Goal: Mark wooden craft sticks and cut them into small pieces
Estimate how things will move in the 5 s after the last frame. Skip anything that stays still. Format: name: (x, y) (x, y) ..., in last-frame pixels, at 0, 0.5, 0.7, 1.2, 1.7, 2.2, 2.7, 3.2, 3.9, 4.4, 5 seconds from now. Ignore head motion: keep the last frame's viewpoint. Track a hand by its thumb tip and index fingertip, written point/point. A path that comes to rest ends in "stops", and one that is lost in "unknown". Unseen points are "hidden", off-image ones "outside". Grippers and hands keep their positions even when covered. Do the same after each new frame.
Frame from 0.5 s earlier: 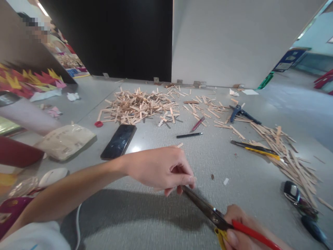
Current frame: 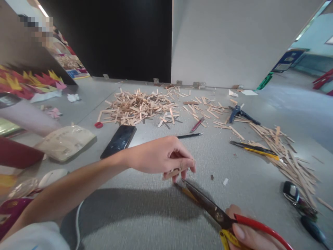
red and yellow scissors: hidden hidden (239, 202) (240, 198) (249, 189) (244, 165) (248, 164) (253, 164) (250, 166) stops
wooden craft stick: (174, 173) (184, 163) (192, 155) (213, 133) (201, 130) (176, 150) (178, 159) (177, 146) (174, 140) (170, 141) (170, 141)
wooden craft stick: hidden hidden hidden hidden hidden hidden hidden hidden hidden (306, 152) (190, 167)
left hand: (197, 166)/(192, 181) (196, 148)/(191, 162) (193, 143)/(199, 148) (197, 152)/(190, 152) (189, 139)/(189, 135) (168, 149)/(166, 153) (169, 154)/(169, 157) (170, 145)/(168, 149) (167, 141)/(166, 144) (172, 130)/(173, 129) (180, 177)/(189, 175)

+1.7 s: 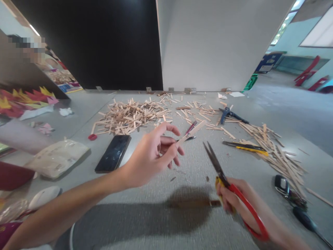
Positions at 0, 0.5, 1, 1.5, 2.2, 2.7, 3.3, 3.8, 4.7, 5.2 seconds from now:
red and yellow scissors: (226, 184) (233, 163) (232, 162) (237, 162) (233, 164) stops
black pen: (187, 139) (187, 139) (187, 139) (187, 139) (187, 139) (187, 139) (187, 139) (183, 140) (192, 145) (215, 128)
wooden craft stick: (188, 135) (171, 155) (174, 164) (172, 151) (169, 146) (164, 147) stops
wooden craft stick: hidden hidden hidden hidden hidden (291, 146) (185, 171) (188, 171) (188, 169) (167, 147)
left hand: (179, 144)/(178, 140) (163, 155)/(162, 159) (165, 160)/(165, 162) (165, 151)/(163, 154) (162, 147)/(161, 150) (166, 136)/(167, 135) (177, 182)/(185, 179) (171, 166)/(179, 163) (176, 166)/(177, 171) (155, 144)/(158, 147)
right hand: (214, 186)/(222, 202) (233, 167)/(236, 171) (229, 164)/(226, 163) (225, 168)/(218, 164) (280, 157)/(279, 167) (285, 151)/(282, 149) (191, 172)/(190, 176) (197, 141)/(190, 143) (199, 144)/(194, 149) (217, 132)/(213, 135)

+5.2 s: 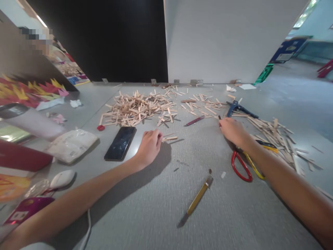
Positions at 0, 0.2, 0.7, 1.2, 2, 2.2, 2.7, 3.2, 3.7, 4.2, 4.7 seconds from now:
black pen: (221, 122) (212, 124) stops
wooden craft stick: (171, 139) (168, 138) (168, 139) (168, 139) (169, 139) (167, 138) (163, 135) stops
wooden craft stick: hidden hidden (230, 123) (233, 125) (186, 139) (192, 134) (175, 151) (190, 178) (200, 128) (164, 161) (182, 123)
left hand: (159, 136)/(162, 139) (153, 134)/(159, 136) (154, 135)/(160, 136) (154, 135)/(160, 135) (161, 136)/(162, 137) (160, 135)/(162, 138) (155, 135)/(160, 135) (155, 135)/(161, 134) (157, 134)/(161, 134) (150, 135)/(159, 127) (154, 134)/(160, 127)
right hand: (223, 127)/(218, 129) (232, 122)/(226, 120) (235, 127)/(232, 129) (232, 123)/(230, 127) (196, 142)/(193, 146) (198, 138)/(196, 143) (186, 154)/(184, 160) (198, 172)/(198, 178) (207, 131)/(203, 135) (174, 161)/(173, 167) (190, 127)/(186, 131)

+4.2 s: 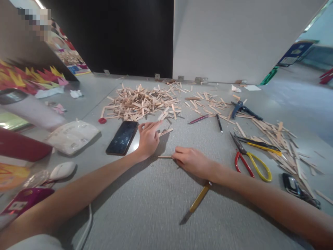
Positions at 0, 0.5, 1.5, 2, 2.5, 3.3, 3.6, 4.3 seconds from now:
yellow-handled craft knife: (199, 199) (199, 199) (199, 199) (199, 199) (209, 158) (217, 151) stops
black pen: (220, 124) (220, 124) (220, 124) (220, 124) (220, 124) (223, 124) (227, 119) (226, 125)
red pen: (198, 119) (203, 116) stops
wooden craft stick: (166, 132) (165, 129) (176, 143) (179, 143) (177, 146) (188, 140) (191, 145) (190, 145)
wooden craft stick: (166, 157) (186, 120) (200, 130) stops
left hand: (153, 130)/(163, 123) (157, 130)/(164, 122) (157, 132)/(169, 121) (163, 145)/(178, 140) (167, 145)/(171, 150) (177, 146)/(181, 144) (178, 145)/(182, 142) (183, 148)/(181, 149)
right hand: (177, 158)/(175, 163) (194, 125)/(190, 129) (219, 136)/(206, 119) (207, 171)/(198, 170) (216, 157)/(214, 162) (223, 129)/(220, 129) (225, 123)/(222, 122) (208, 132)/(219, 133)

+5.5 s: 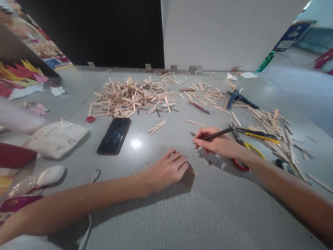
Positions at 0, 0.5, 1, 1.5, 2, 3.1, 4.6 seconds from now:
black pen: (215, 135) (214, 138) (209, 149) (201, 151) (195, 148) (192, 146) (200, 139)
wooden craft stick: (192, 172) (188, 166) (183, 160) (180, 160) (180, 160) (179, 160) (185, 165)
left hand: (183, 163)/(181, 167) (174, 164)/(176, 170) (187, 180)/(186, 167) (185, 182)/(185, 173) (185, 182)/(183, 176) (183, 182)/(184, 176) (182, 177)/(188, 171)
right hand: (190, 143)/(196, 145) (190, 145)/(195, 148) (181, 157)/(191, 159) (180, 155)/(192, 162) (179, 155)/(192, 163) (178, 155)/(193, 164) (183, 144)/(195, 152)

